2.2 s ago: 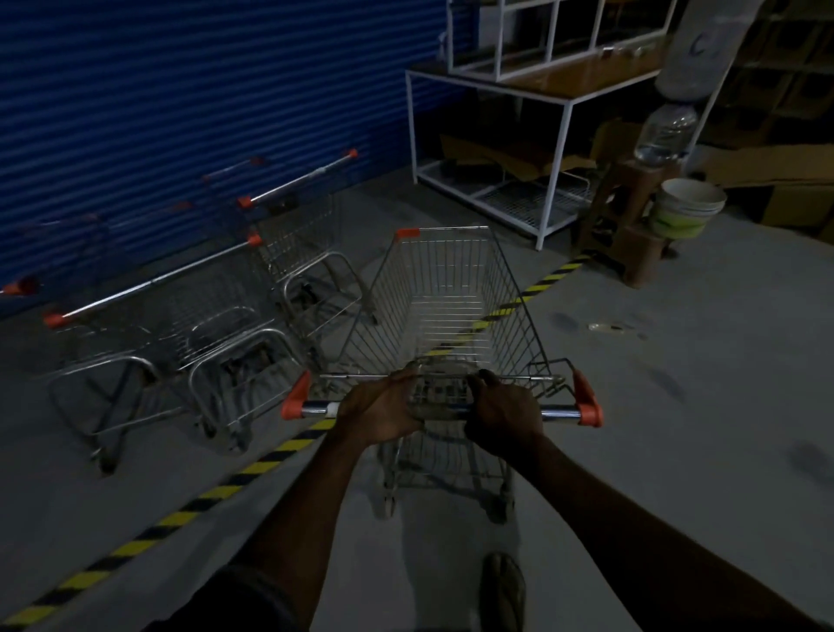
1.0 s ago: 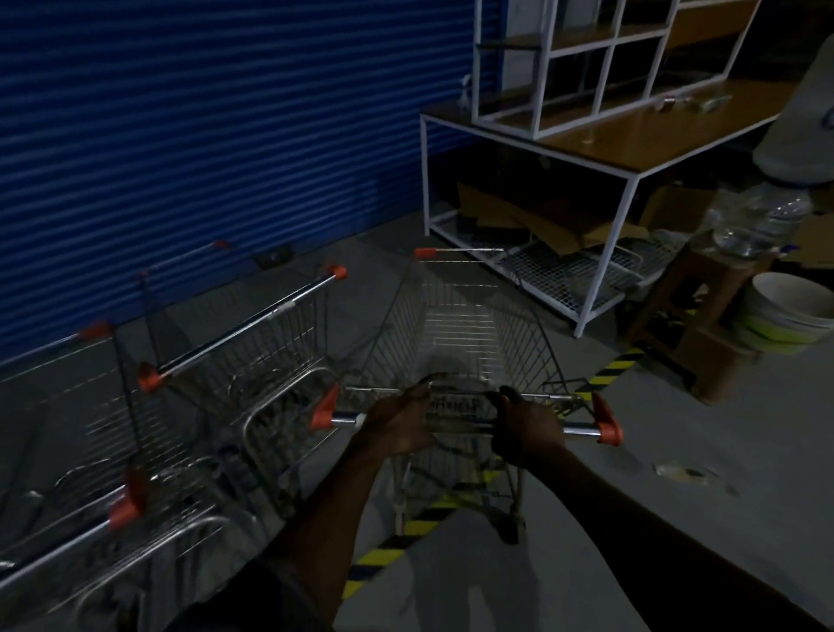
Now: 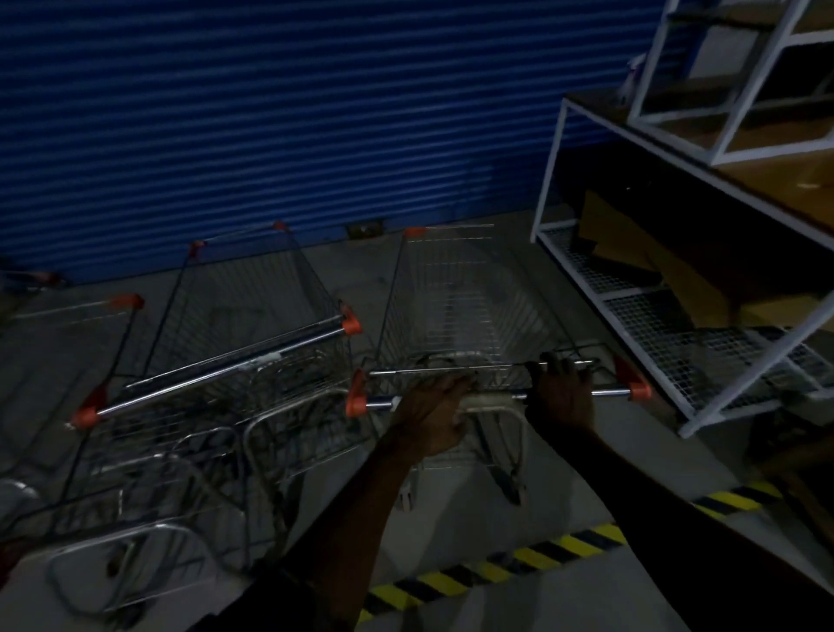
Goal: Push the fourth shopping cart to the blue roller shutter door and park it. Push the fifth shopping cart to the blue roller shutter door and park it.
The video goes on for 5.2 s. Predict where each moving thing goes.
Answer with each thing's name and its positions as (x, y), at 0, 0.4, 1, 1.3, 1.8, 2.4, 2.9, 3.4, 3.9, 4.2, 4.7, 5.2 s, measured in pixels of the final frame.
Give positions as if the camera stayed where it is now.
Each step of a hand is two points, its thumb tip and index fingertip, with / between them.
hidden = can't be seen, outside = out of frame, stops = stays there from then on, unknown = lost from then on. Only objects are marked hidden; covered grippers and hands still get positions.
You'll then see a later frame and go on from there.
metal shopping cart with red corners: (472, 334) (468, 328) (439, 423) (439, 423) (439, 423) hidden hidden hidden hidden hidden hidden hidden
left hand: (459, 431)/(467, 378) (419, 451)/(431, 390) (291, 614)/(272, 543) outside unknown
right hand: (535, 409)/(535, 374) (489, 445)/(502, 378) (369, 574)/(375, 508) outside outside unknown

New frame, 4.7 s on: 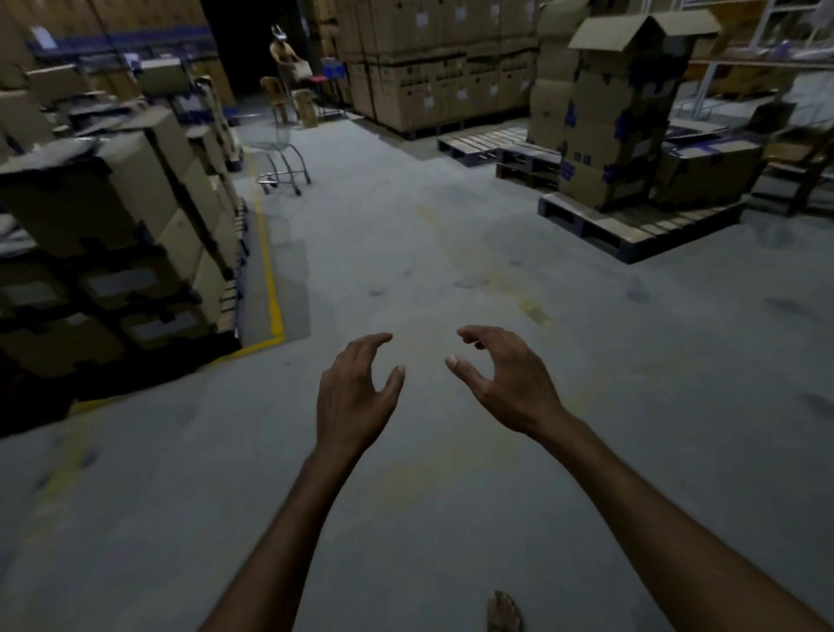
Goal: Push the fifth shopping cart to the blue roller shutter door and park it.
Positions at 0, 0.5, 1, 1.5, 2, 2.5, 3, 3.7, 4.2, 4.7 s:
left hand: (399, 368)/(388, 336) (390, 253)/(382, 231) (353, 195)/(343, 193) (351, 160)/(348, 165) (327, 134)/(328, 139) (308, 125)/(307, 129) (310, 116)/(308, 118) (305, 110)/(302, 107) (298, 100)/(297, 100) (304, 97)/(300, 95)
right hand: (451, 357)/(461, 331) (426, 235)/(428, 216) (374, 185)/(380, 179) (360, 155)/(361, 158) (346, 134)/(345, 137) (323, 122)/(324, 124) (322, 113)/(323, 115) (313, 109)/(314, 107) (305, 100)/(306, 99) (310, 96)/(312, 94)

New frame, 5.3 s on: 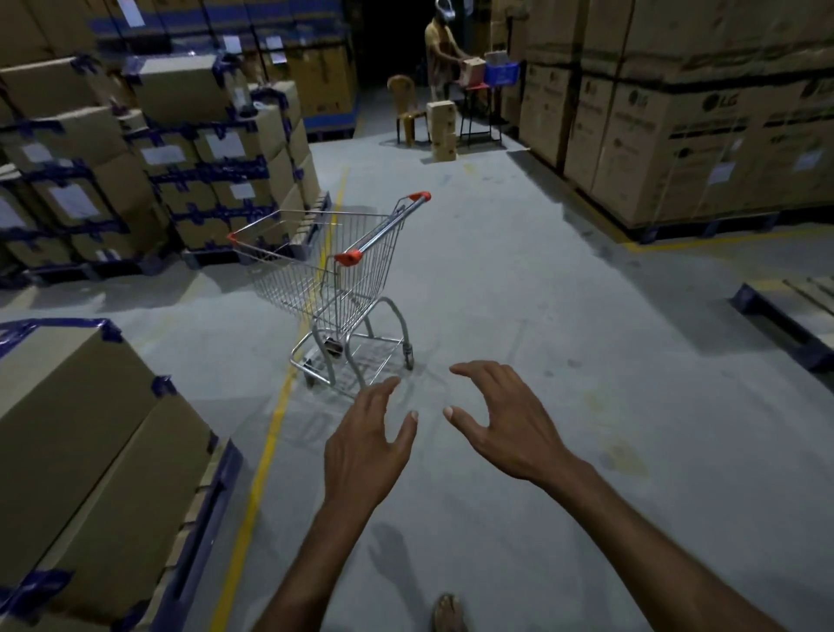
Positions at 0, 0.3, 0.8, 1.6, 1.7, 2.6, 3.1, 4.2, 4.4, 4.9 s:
metal shopping cart with red corners: (332, 281) (332, 281) (332, 281) (329, 290) (328, 293) (354, 310) (382, 331) (439, 393) (448, 411) (477, 477)
left hand: (412, 406)/(397, 373) (403, 301)/(394, 280) (407, 240)/(400, 225) (390, 238)/(377, 238) (389, 241)/(378, 245) (450, 255)/(422, 248) (512, 266)/(478, 260) (638, 296)/(597, 292) (654, 305)/(615, 302) (700, 330)/(669, 335)
right hand: (449, 401)/(453, 363) (428, 295)/(433, 270) (425, 236)/(423, 215) (404, 228)/(391, 217) (402, 229)/(392, 223) (456, 244)/(446, 247) (513, 251)/(488, 250) (620, 271)/(588, 274) (635, 276)/(603, 283) (670, 302)/(645, 314)

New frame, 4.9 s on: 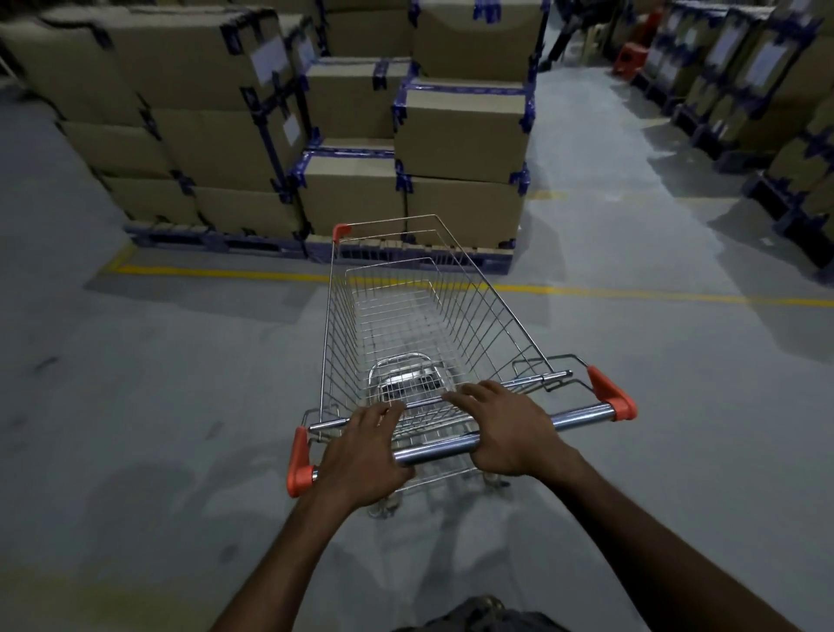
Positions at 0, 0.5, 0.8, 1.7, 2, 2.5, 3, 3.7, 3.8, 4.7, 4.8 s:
metal shopping cart with red corners: (410, 349) (289, 365) (214, 384) (60, 391) (29, 365) outside outside outside outside outside outside
left hand: (416, 462)/(403, 394) (314, 477)/(293, 413) (240, 494)/(219, 432) (100, 467)/(79, 423) (62, 442)/(44, 413) outside outside outside outside outside outside
right hand: (473, 451)/(444, 387) (372, 451)/(335, 399) (302, 457)/(266, 410) (161, 423)/(134, 392) (127, 392)/(103, 369) (62, 366)/(52, 355) outside outside outside outside outside

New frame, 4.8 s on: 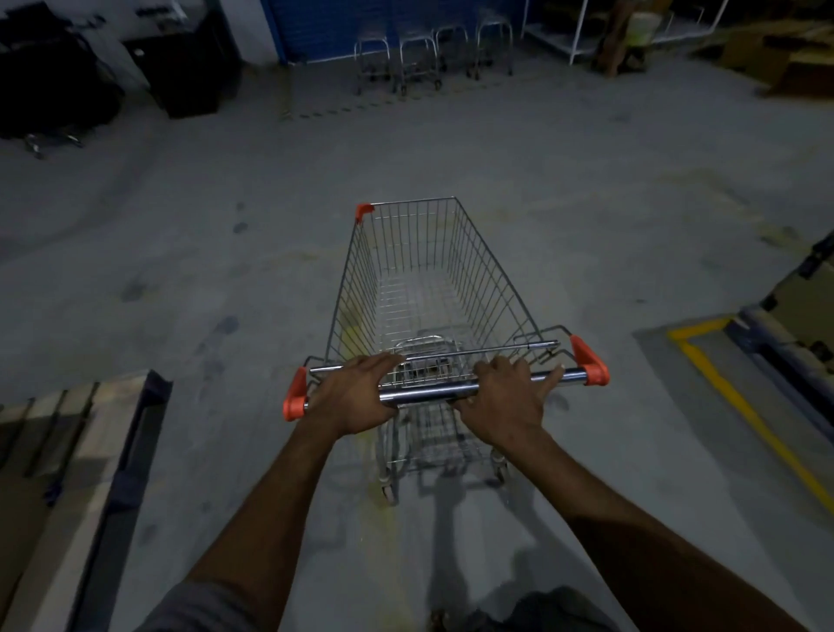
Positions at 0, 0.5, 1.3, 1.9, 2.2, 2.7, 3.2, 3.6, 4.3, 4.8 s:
metal shopping cart with red corners: (422, 322) (402, 231) (385, 139) (365, 95) (363, 78) (355, 57) (333, 43) (323, 35) (308, 23) (293, 16)
left hand: (395, 409)/(401, 355) (378, 288)/(381, 258) (384, 172)/(377, 175) (361, 112)/(350, 128) (360, 97)/(348, 106) (355, 70)/(349, 84) (333, 56)/(330, 62) (323, 47)/(319, 48) (309, 32)/(304, 36) (295, 24)/(292, 29)
right hand: (452, 400)/(474, 380) (420, 275)/(445, 266) (398, 163)/(428, 180) (374, 115)/(399, 127) (371, 97)/(386, 106) (363, 68)/(373, 78) (340, 55)/(351, 63) (328, 43)/(337, 50) (314, 27)/(324, 36) (300, 23)/(309, 26)

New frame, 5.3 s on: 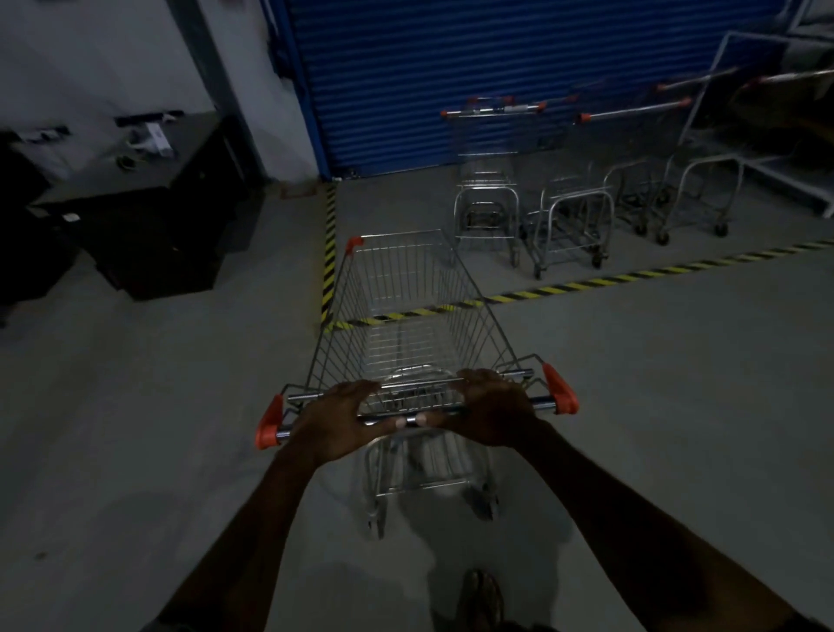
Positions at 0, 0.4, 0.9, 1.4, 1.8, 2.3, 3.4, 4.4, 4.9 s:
metal shopping cart with red corners: (409, 352) (409, 273) (393, 212) (374, 171) (374, 150) (366, 127) (358, 110) (371, 114) (369, 119)
left hand: (401, 416)/(382, 376) (406, 319)/(390, 300) (389, 243)/(380, 236) (378, 190)/(372, 191) (379, 169)/(372, 169) (371, 145)/(365, 145) (362, 127)/(357, 133) (378, 132)/(368, 141) (373, 135)/(366, 144)
right hand: (428, 419)/(447, 396) (424, 313)/(439, 292) (402, 236)/(421, 236) (388, 186)/(405, 188) (389, 163)/(400, 161) (381, 138)/(389, 141) (377, 119)/(394, 129) (395, 131)/(409, 132) (390, 134)/(407, 139)

